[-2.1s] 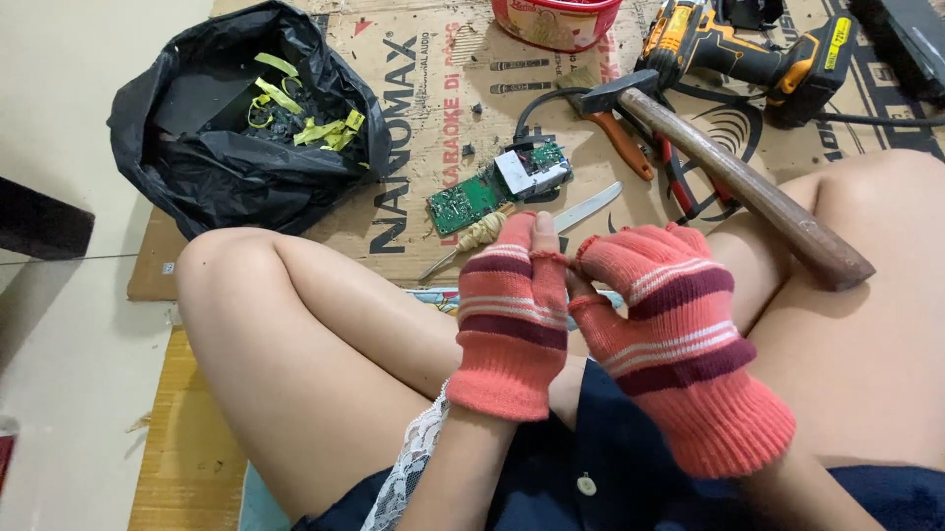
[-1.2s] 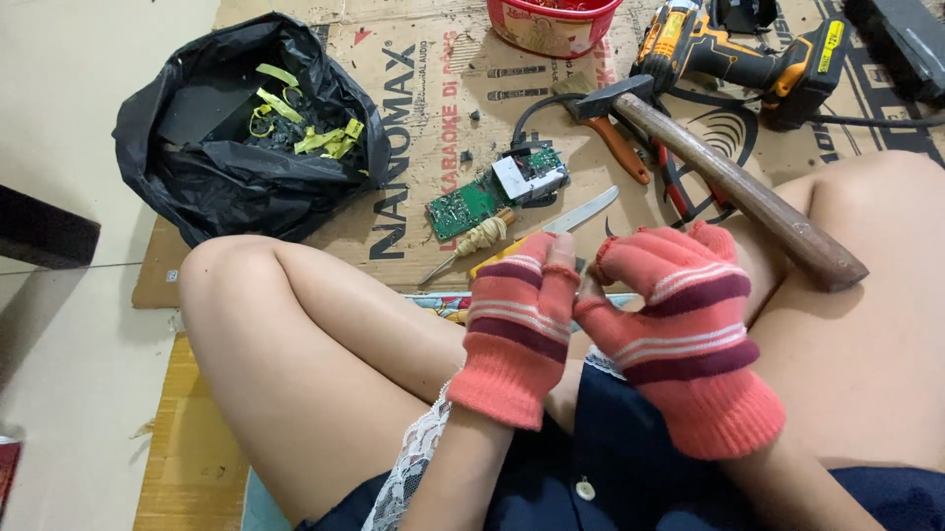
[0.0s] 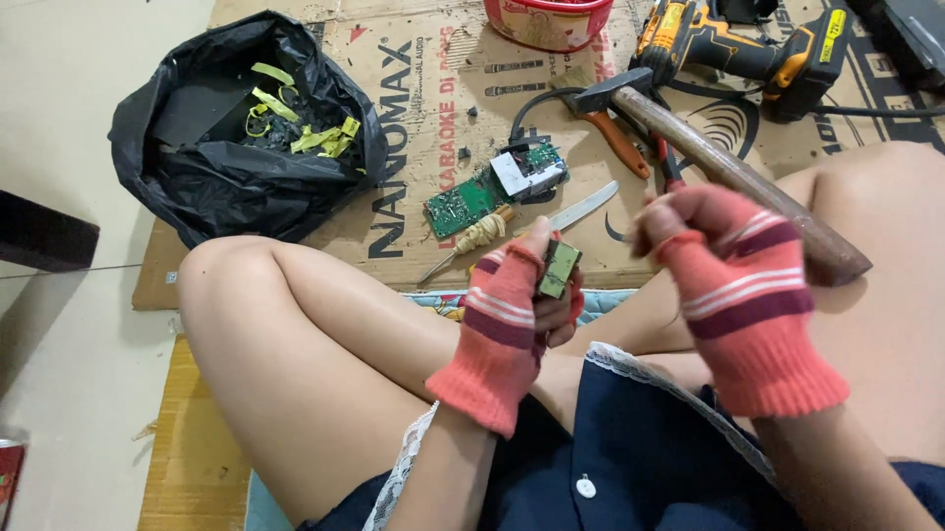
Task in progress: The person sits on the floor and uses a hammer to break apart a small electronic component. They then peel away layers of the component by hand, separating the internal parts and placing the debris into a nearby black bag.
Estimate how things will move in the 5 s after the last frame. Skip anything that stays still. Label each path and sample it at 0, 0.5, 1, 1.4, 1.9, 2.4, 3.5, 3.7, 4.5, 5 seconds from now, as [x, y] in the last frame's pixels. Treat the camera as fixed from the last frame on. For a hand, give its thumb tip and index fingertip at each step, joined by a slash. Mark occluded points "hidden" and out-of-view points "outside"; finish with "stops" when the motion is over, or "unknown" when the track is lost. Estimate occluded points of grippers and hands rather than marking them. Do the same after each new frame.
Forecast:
small transformer with yellow tape: [558, 270] [532, 260] [554, 273] [598, 241] [625, 241] [621, 236] [579, 261] [581, 264] stops
left hand: [529, 220]/[559, 262] [587, 271]/[575, 260] [556, 290]/[553, 255] [574, 290]/[574, 225] [619, 282]/[613, 219] [648, 274]/[615, 215] [565, 260]/[590, 225] [551, 272]/[590, 229] [570, 264]/[598, 231] [575, 263]/[601, 235]
right hand: [644, 221]/[639, 218] [627, 229]/[619, 249] [559, 301]/[562, 277] [611, 271]/[610, 231] [641, 269]/[629, 228] [616, 263]/[578, 254] [597, 258]/[583, 262] [600, 260]/[586, 262] [605, 262]/[586, 275] [602, 261]/[582, 277]

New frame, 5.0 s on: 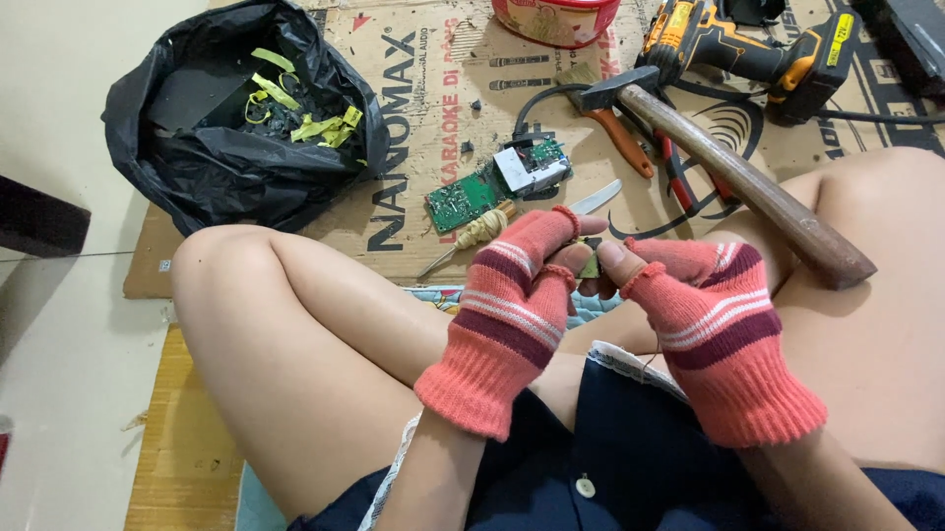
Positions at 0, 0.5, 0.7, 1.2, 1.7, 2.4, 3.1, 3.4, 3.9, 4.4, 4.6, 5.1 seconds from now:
small transformer with yellow tape: [589, 261] [584, 264] [584, 259] [582, 262] [583, 260] [583, 258] [594, 265] [565, 262] [585, 277] [586, 285] [587, 276] [593, 302]
small scrap of yellow tape: hidden hidden hidden hidden hidden hidden hidden hidden hidden hidden [605, 270] [596, 295]
left hand: [581, 255]/[607, 228] [570, 257]/[602, 234] [570, 254]/[598, 229] [566, 259]/[602, 233] [561, 253]/[597, 224] [561, 277]/[593, 236] [564, 287]/[606, 245] [543, 280]/[582, 239] [558, 286]/[593, 257] [563, 285]/[588, 268] [565, 264]/[583, 249] [580, 279]/[588, 288]
right hand: [607, 254]/[586, 270] [604, 257]/[585, 259] [605, 251]/[591, 258] [597, 256]/[589, 262] [604, 248]/[580, 256] [601, 281]/[606, 271] [610, 289]/[617, 273] [606, 260]/[588, 249] [606, 262]/[589, 252] [606, 271]/[594, 267] [619, 258]/[604, 266] [607, 287]/[606, 280]

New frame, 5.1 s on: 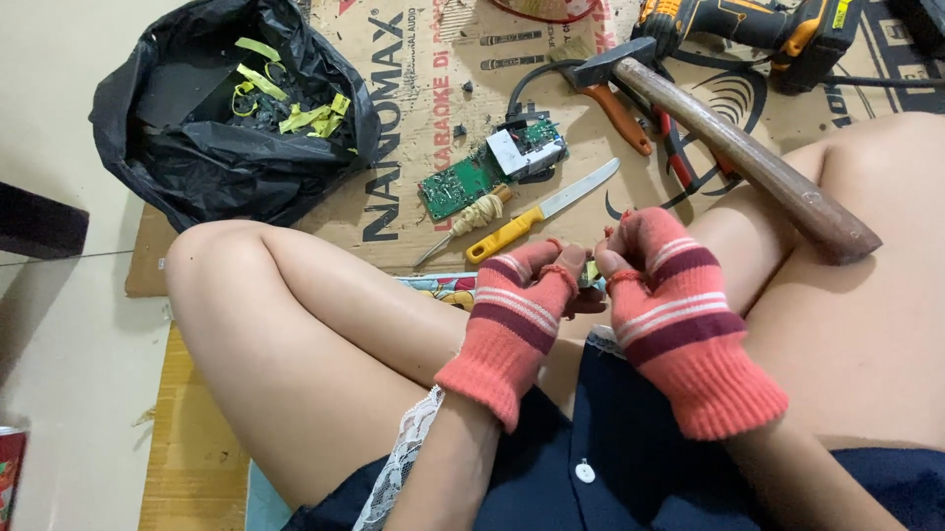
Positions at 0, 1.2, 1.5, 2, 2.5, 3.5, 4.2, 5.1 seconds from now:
small transformer with yellow tape: [591, 277] [509, 254] [504, 247] [366, 212] [291, 106] [283, 106] [273, 91] [280, 100]
small scrap of yellow tape: [594, 270] [609, 245] [583, 248] hidden hidden hidden hidden hidden
left hand: [576, 254]/[586, 263] [505, 264]/[513, 221] [497, 256]/[506, 222] [384, 202]/[372, 182] [263, 104]/[267, 94] [278, 99]/[290, 103] [287, 108]/[255, 75] [303, 118]/[275, 88]
right hand: [605, 261]/[603, 255] [621, 229]/[599, 213] [589, 233]/[567, 239] [370, 90]/[362, 98] [253, 65]/[249, 60] [274, 86]/[263, 86] [258, 21]/[274, 53] [237, 46]/[246, 65]

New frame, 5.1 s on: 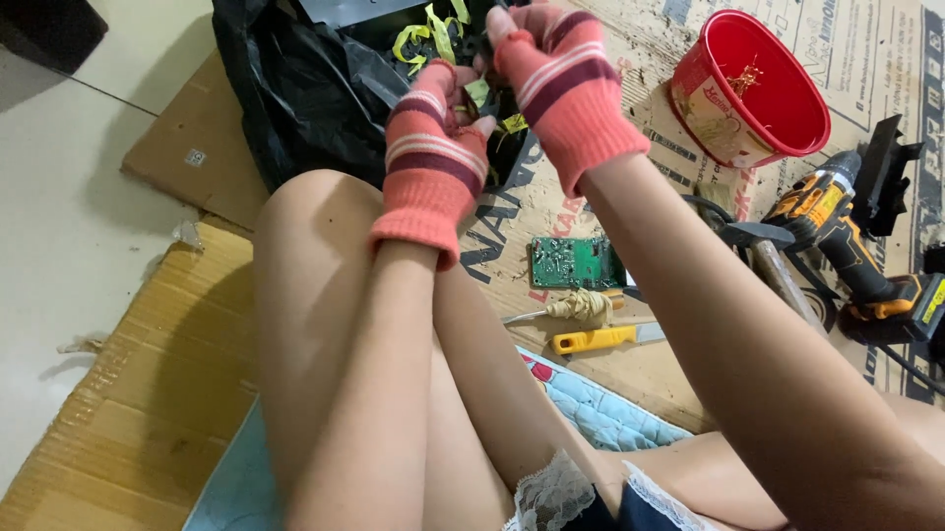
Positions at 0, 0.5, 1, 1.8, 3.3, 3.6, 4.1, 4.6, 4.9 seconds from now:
small transformer with yellow tape: [481, 97] [467, 101] [449, 80] [448, 81] [500, 120] [491, 120] [483, 116] [498, 107] [462, 121]
left hand: [485, 129]/[482, 81] [457, 87]/[475, 84] [445, 124]/[432, 50] [468, 106]/[444, 48] [483, 143]/[488, 125] [490, 134]/[483, 114] [490, 130]/[472, 97] [501, 124]/[488, 79] [462, 134]/[448, 110]
right hand: [492, 20]/[480, 41] [479, 50]/[479, 72] [496, 67]/[480, 79] [460, 53]/[464, 62] [523, 80]/[528, 107] [508, 113]/[510, 119] [499, 102]/[497, 102] [520, 88]/[522, 98] [558, 61]/[550, 67]

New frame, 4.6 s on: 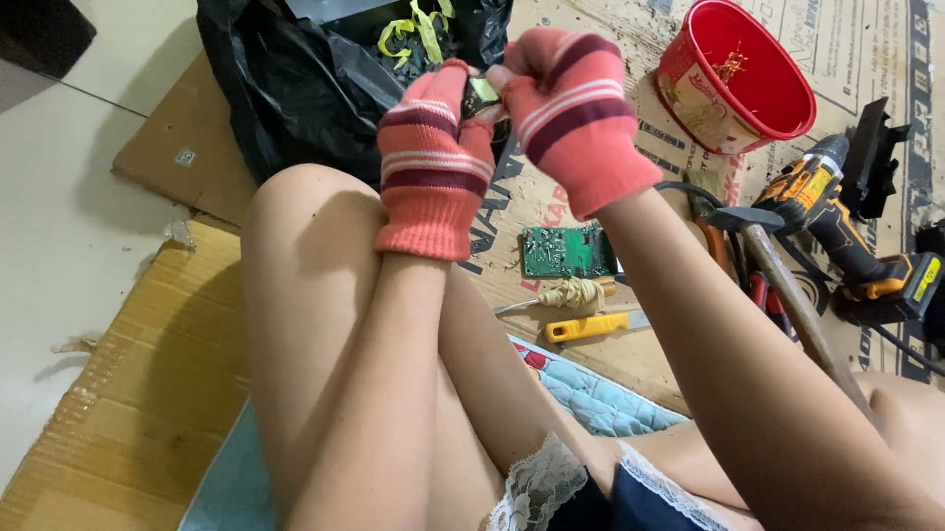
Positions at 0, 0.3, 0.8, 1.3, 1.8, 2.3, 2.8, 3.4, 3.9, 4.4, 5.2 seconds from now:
small transformer with yellow tape: [480, 96] [446, 112] [438, 84] [449, 74] [521, 138] [701, 331] [757, 378] [732, 364] [617, 243] stops
screwdriver with wrapped wooden handle: [560, 295] [560, 295] [560, 295] [560, 295] [560, 295] hidden hidden hidden hidden [612, 310] [624, 281]
left hand: [484, 112]/[468, 68] [447, 126]/[432, 102] [456, 109]/[445, 59] [467, 96]/[453, 49] [542, 173]/[556, 119] [710, 356]/[751, 236] [796, 434]/[815, 343] [754, 399]/[766, 363] [632, 264]/[625, 244] [592, 297]/[573, 278] [615, 287]/[605, 255]
right hand: [502, 75]/[503, 86] [535, 45]/[527, 51] [470, 76]/[464, 72] [480, 44]/[489, 67] [543, 121]/[558, 150] [739, 373]/[696, 363] [808, 412]/[774, 394] [795, 394]/[746, 392] [686, 360]/[661, 358] [655, 360]/[641, 353] [651, 366]/[632, 358]

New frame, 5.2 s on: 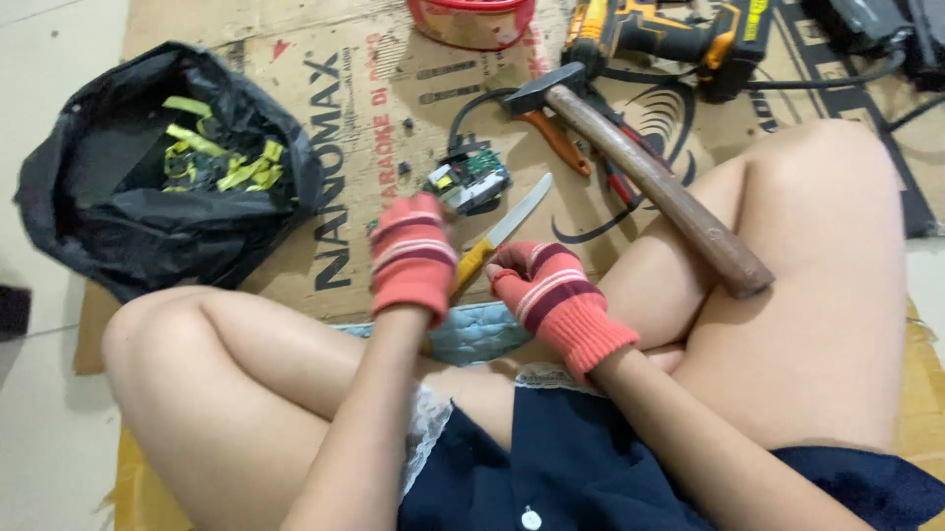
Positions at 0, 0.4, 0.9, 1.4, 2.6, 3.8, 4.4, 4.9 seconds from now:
screwdriver with wrapped wooden handle: [440, 214] [388, 118] [406, 125] [425, 129] [430, 133] [422, 113] [446, 124] [453, 113]
hammer with wooden handle: [644, 170] [644, 170] [644, 170] [644, 170] [644, 170] [641, 175] [566, 219] [566, 197]
left hand: [461, 217]/[437, 197] [330, 40]/[338, 63] [381, 67]/[391, 100] [417, 72]/[418, 96] [416, 99]/[420, 93] [452, 88]/[448, 105] [477, 112]/[474, 100] [485, 105]/[486, 110]
right hand: [491, 271]/[487, 271] [502, 272]/[495, 273] [502, 268]/[494, 271] [500, 269]/[493, 272] [501, 269]/[492, 273] [580, 170]/[596, 131] [494, 174]/[439, 59] [473, 146]/[424, 48]

